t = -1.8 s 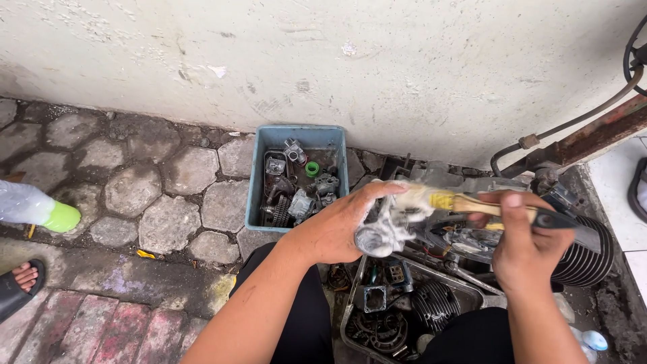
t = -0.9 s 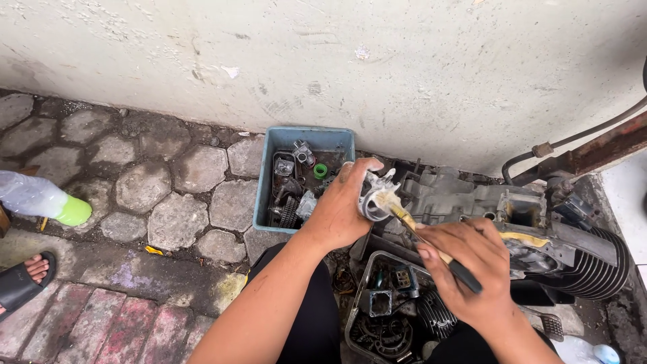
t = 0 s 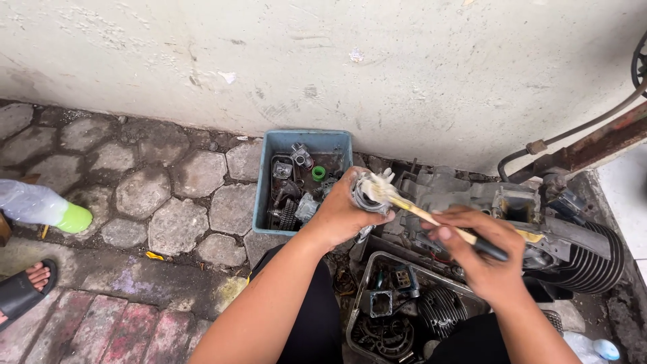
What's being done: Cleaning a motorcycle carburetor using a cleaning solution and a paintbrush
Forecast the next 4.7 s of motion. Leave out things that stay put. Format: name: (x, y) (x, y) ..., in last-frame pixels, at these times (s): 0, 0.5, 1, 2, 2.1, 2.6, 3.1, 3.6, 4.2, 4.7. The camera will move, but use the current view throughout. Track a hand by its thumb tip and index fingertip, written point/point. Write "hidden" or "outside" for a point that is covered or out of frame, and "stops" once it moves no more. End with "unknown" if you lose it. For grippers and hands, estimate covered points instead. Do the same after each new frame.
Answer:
silver metal carburetor body: (373, 194) (372, 191) (375, 192) (383, 196) (380, 193) (379, 193) (373, 187) (380, 194) (387, 201) (386, 199)
wooden paintbrush with black tip: (435, 219) (437, 217) (424, 231) (427, 242) (434, 245) (445, 240) (430, 230) (429, 241) (432, 235) (439, 249)
left hand: (395, 218)/(377, 184) (383, 211)/(372, 179) (377, 212)/(373, 181) (382, 216)/(381, 185) (379, 213)/(381, 182) (383, 213)/(381, 179) (386, 205)/(372, 174) (381, 210)/(383, 185) (385, 221)/(392, 190) (380, 220)/(388, 188)
right hand: (441, 234)/(438, 226) (446, 223)/(436, 215) (417, 236)/(416, 226) (423, 250)/(413, 238) (434, 255)/(423, 245) (450, 249)/(442, 244) (427, 244)/(424, 232) (427, 248)/(422, 248) (425, 238)/(421, 225) (436, 250)/(428, 252)

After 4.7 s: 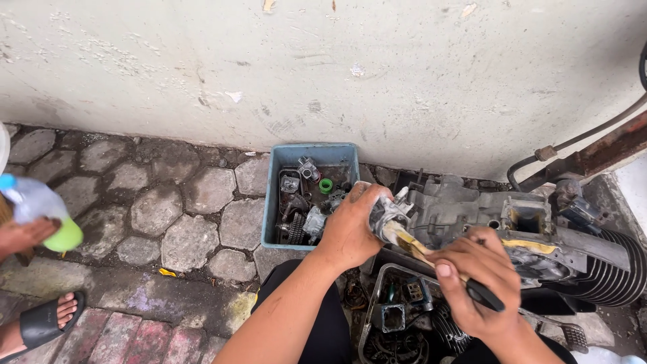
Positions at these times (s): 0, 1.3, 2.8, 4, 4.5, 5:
silver metal carburetor body: (389, 214) (391, 218) (389, 215) (383, 197) (376, 201) (369, 202)
wooden paintbrush with black tip: (443, 266) (412, 261) (425, 258) (502, 236) (458, 246) (441, 270)
left hand: (384, 235)/(391, 204) (386, 237)/(393, 206) (384, 235)/(387, 203) (402, 224)/(389, 182) (365, 187)/(391, 190) (367, 184)/(349, 172)
right hand: (439, 267)/(432, 269) (394, 261)/(394, 239) (414, 265)/(409, 255) (524, 236)/(509, 239) (460, 266)/(453, 244) (436, 284)/(433, 263)

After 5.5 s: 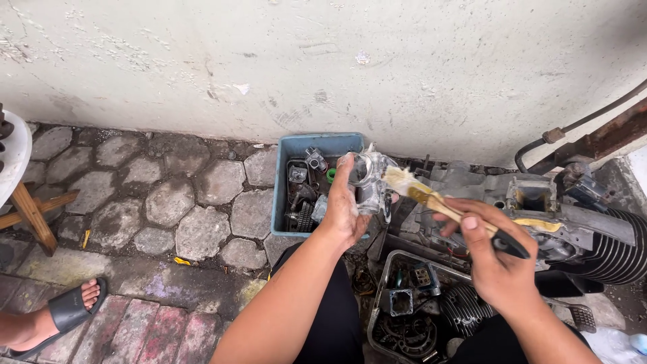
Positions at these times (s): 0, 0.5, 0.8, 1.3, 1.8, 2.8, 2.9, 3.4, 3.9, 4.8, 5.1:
silver metal carburetor body: (371, 183) (381, 184) (380, 184) (378, 183) (381, 179) (388, 186) (387, 184) (385, 191) (386, 186) (381, 180) (370, 177)
wooden paintbrush with black tip: (457, 215) (440, 239) (432, 242) (446, 243) (442, 236) (441, 238) (443, 238) (456, 217) (449, 238) (465, 221) (491, 234)
left hand: (352, 157)/(366, 157) (386, 167)/(378, 164) (352, 160)/(360, 150) (384, 177)/(373, 167) (387, 180)/(357, 159) (388, 177)/(360, 162) (383, 178)/(348, 164) (386, 177)/(374, 179) (388, 178)/(370, 177) (374, 165)/(338, 168) (345, 156)/(361, 160)
right hand: (465, 225)/(446, 205) (438, 247)/(431, 237) (430, 253)/(425, 242) (447, 261)/(440, 250) (440, 244)/(436, 233) (434, 241)/(428, 240) (444, 243)/(436, 240) (456, 231)/(448, 213) (452, 244)/(444, 239) (470, 226)/(456, 223) (513, 230)/(492, 226)

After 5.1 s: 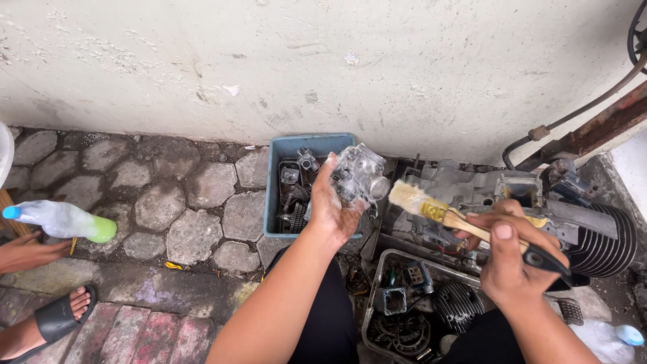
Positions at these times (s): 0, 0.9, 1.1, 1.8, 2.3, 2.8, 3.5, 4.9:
silver metal carburetor body: (359, 177) (374, 181) (378, 185) (397, 192) (402, 207) (403, 209) (392, 198) (396, 210)
wooden paintbrush with black tip: (477, 231) (419, 243) (424, 248) (483, 237) (517, 214) (489, 238) (470, 236) (447, 231)
left hand: (334, 157)/(350, 160) (353, 160)/(368, 165) (358, 161)/(375, 163) (395, 221)/(399, 185) (394, 236)/(406, 169) (391, 235)/(403, 164) (388, 223)/(386, 159) (381, 231)/(395, 169)
right hand: (498, 226)/(478, 223) (397, 238)/(398, 221) (401, 241)/(400, 224) (494, 228)/(479, 233) (551, 216)/(524, 218) (506, 253)/(489, 243) (475, 232)/(461, 235) (445, 233)/(432, 223)

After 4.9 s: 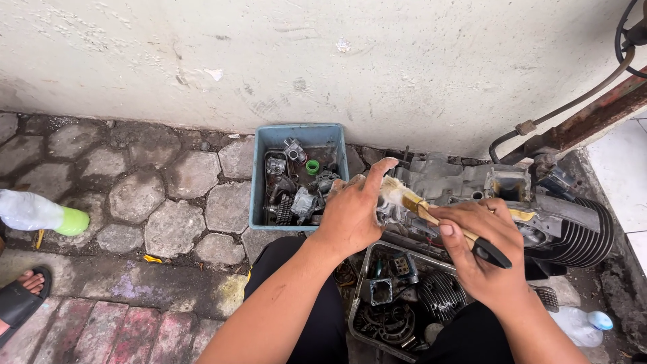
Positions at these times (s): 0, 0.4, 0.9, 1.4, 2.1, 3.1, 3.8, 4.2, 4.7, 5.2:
silver metal carburetor body: (390, 202) (397, 215) (397, 210) (374, 176) (373, 172) (380, 183) (377, 181) (370, 178) (372, 179) (382, 180)
wooden paintbrush with black tip: (447, 224) (447, 235) (477, 244) (475, 233) (486, 206) (448, 214) (455, 205) (454, 194) (435, 201) (462, 199)
left hand: (375, 223)/(391, 159) (381, 228)/(410, 175) (397, 241)/(403, 178) (387, 187)/(371, 156) (371, 173)/(365, 154) (389, 196)/(379, 162) (385, 190)/(373, 159) (379, 185)/(363, 154) (380, 189)/(365, 154) (384, 200)/(369, 157)
right hand: (445, 226)/(431, 216) (435, 234)/(426, 228) (482, 234)/(469, 244) (487, 247)/(470, 232) (511, 204)/(500, 208) (438, 214)/(427, 208) (452, 204)/(446, 201) (483, 196)/(472, 191) (441, 206)/(427, 194) (461, 194)/(453, 193)

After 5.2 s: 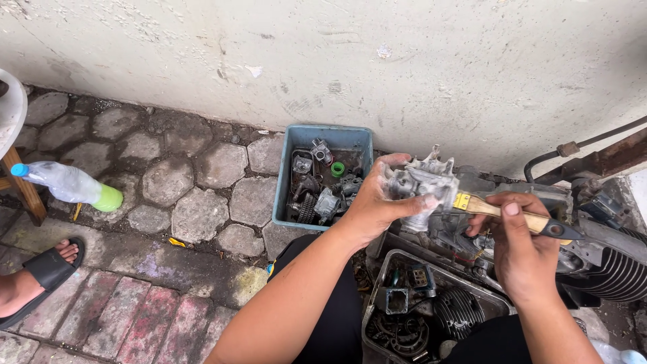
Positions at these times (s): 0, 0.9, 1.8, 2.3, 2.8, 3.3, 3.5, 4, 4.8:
silver metal carburetor body: (422, 187) (435, 183) (443, 190) (411, 178) (410, 180) (420, 191) (416, 196) (419, 183) (417, 176)
wooden paintbrush with black tip: (505, 213) (512, 199) (517, 199) (552, 201) (476, 232) (500, 249) (487, 235) (467, 225) (512, 217)
left hand: (423, 207)/(410, 163) (431, 214)/(418, 173) (441, 219)/(422, 176) (412, 198)/(404, 162) (406, 201)/(405, 166) (413, 214)/(409, 177) (415, 214)/(402, 182) (423, 211)/(416, 184) (424, 201)/(412, 165)
right hand: (506, 208)/(496, 207) (541, 191)/(527, 197) (540, 187)/(516, 197) (593, 206)/(587, 209) (489, 246)/(494, 238) (519, 259)/(508, 247) (493, 251)/(496, 236) (463, 240)/(466, 231) (532, 231)/(525, 222)

